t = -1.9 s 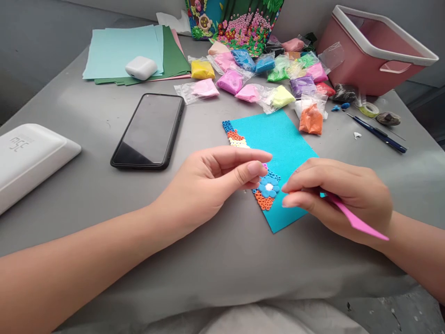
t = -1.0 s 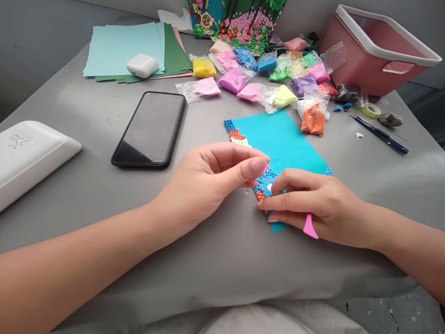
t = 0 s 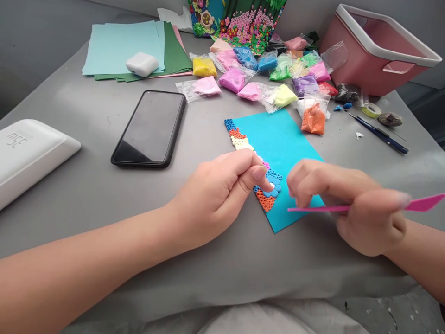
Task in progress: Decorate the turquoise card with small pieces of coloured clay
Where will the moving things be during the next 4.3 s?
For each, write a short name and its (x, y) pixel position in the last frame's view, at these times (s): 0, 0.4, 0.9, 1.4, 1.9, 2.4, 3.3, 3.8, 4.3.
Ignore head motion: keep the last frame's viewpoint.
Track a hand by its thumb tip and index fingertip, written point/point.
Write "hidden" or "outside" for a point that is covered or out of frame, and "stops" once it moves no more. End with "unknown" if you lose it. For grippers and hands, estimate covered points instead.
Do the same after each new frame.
pink sculpting tool: (362, 207) (330, 211) (325, 210) (341, 183) (353, 211) (361, 234) (361, 202) (366, 204) (364, 195)
left hand: (265, 165)/(262, 190) (265, 174)/(264, 193) (265, 174)/(257, 197) (266, 171)/(261, 194) (276, 176)/(271, 179) (288, 198)/(282, 172) (281, 169)/(274, 170) (284, 179)/(279, 166) (286, 183)/(279, 176)
right hand: (362, 198)/(303, 217) (283, 212)/(298, 225) (279, 207)/(296, 222) (350, 145)/(305, 191) (289, 190)/(288, 193) (281, 204)/(272, 209) (294, 186)/(294, 185) (294, 182)/(296, 191) (294, 178)/(294, 185)

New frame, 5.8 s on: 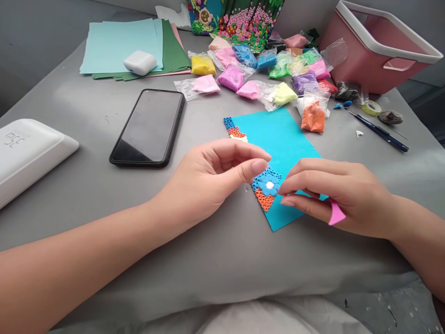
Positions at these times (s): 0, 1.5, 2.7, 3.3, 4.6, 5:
pink sculpting tool: (335, 212) (357, 181) (323, 203) (375, 225) (331, 221) (318, 221)
left hand: (281, 161)/(268, 165) (275, 169)/(276, 174) (262, 182)/(273, 189) (281, 187)/(289, 170) (248, 150)/(259, 156) (250, 152)/(260, 159)
right hand: (288, 200)/(283, 203) (306, 177)/(314, 197) (287, 194)/(297, 223) (296, 187)/(283, 189) (279, 206)/(281, 211) (280, 217)/(276, 220)

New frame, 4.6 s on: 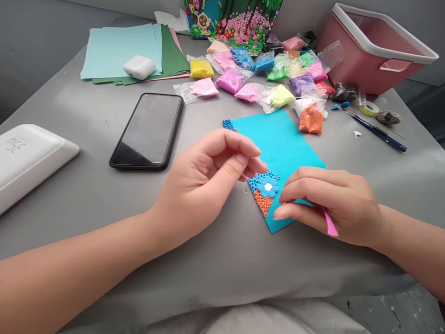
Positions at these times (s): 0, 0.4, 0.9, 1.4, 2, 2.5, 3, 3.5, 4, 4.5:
pink sculpting tool: (329, 223) (317, 223) (330, 221) (336, 220) (313, 230) (322, 228) (309, 226) (314, 214) (336, 210) (328, 208)
left hand: (246, 153)/(257, 159) (248, 155)/(258, 162) (249, 153)/(259, 160) (249, 155)/(260, 160) (248, 154)/(258, 157) (248, 154)/(257, 156) (248, 156)/(257, 157) (248, 158)/(259, 161) (251, 195)/(272, 191) (251, 199)/(275, 191)
right hand: (278, 208)/(280, 213) (279, 219)/(275, 222) (277, 221)/(282, 223) (279, 221)/(284, 222) (283, 215)/(272, 224) (287, 212)/(273, 224) (282, 209)/(264, 222) (294, 214)/(292, 223) (306, 209)/(299, 226) (294, 208)/(295, 223)

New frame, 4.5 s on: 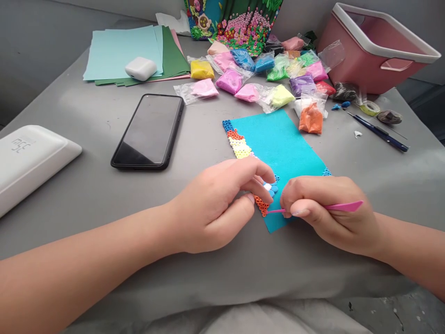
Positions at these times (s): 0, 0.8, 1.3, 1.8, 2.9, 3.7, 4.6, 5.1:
pink sculpting tool: (325, 208) (358, 198) (414, 98) (335, 111) (340, 180) (359, 191) hidden hidden
bag of orange clay: (311, 119) (311, 119) (311, 119) (313, 116) (281, 163) (296, 191) (224, 81) (234, 78)
left hand: (250, 198)/(273, 191) (255, 199)/(280, 184) (251, 184)/(267, 180) (246, 160)/(256, 159) (293, 187)/(279, 187) (288, 186)/(286, 192) (218, 78)/(219, 58) (243, 50)/(248, 50)
right hand: (291, 207)/(293, 223) (412, 183)/(307, 208) (359, 89)/(368, 120) (298, 127)/(322, 107) (283, 182)/(308, 196) (302, 194)/(279, 199) (329, 127)/(323, 129) (310, 122)/(301, 105)

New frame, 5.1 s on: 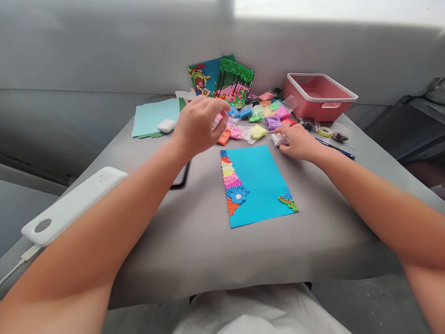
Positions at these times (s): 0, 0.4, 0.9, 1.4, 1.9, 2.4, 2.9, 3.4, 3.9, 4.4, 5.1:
bag of white clay: (279, 139) (255, 152) (244, 160) (250, 156) (252, 164) (249, 164) (247, 177) (247, 183) (247, 182) (244, 175) (245, 181)
left hand: (225, 117)/(229, 116) (261, 145)/(250, 150) (250, 167)/(245, 153) (247, 166)/(251, 168) (254, 181)/(244, 194) (252, 181)/(247, 194) (242, 183)/(250, 172) (246, 183)/(248, 180) (243, 183)/(247, 174) (237, 187)/(242, 168) (244, 184)/(247, 169)
right hand: (281, 147)/(273, 136) (254, 162)/(246, 145) (260, 162)/(257, 168) (262, 165)/(266, 175) (254, 186)/(258, 191) (261, 173)/(268, 182) (264, 179)/(262, 184) (254, 187)/(251, 189) (257, 185)/(252, 186) (270, 152)/(267, 154) (256, 186)/(253, 185)

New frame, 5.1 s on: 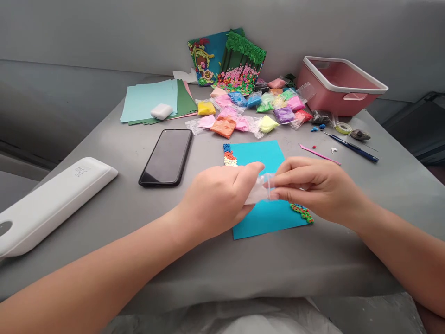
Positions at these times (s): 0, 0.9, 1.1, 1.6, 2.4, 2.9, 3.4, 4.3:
bag of white clay: (259, 189) (255, 179) (255, 178) (253, 174) (268, 178) (271, 191) (243, 141) (239, 99)
small piece of white clay: hidden (287, 156) (291, 166) hidden hidden hidden hidden (298, 156)
left hand: (253, 188)/(257, 169) (239, 187)/(250, 161) (240, 187)/(250, 163) (263, 179)/(247, 186) (266, 168)/(260, 171) (266, 182)/(265, 187) (234, 127)/(231, 131) (261, 183)/(265, 175)
right hand: (269, 193)/(264, 191) (286, 153)/(279, 149) (286, 159)/(285, 161) (266, 185)/(270, 178) (285, 170)/(288, 179) (280, 180)/(283, 188) (293, 153)/(286, 146) (291, 150)/(284, 159)

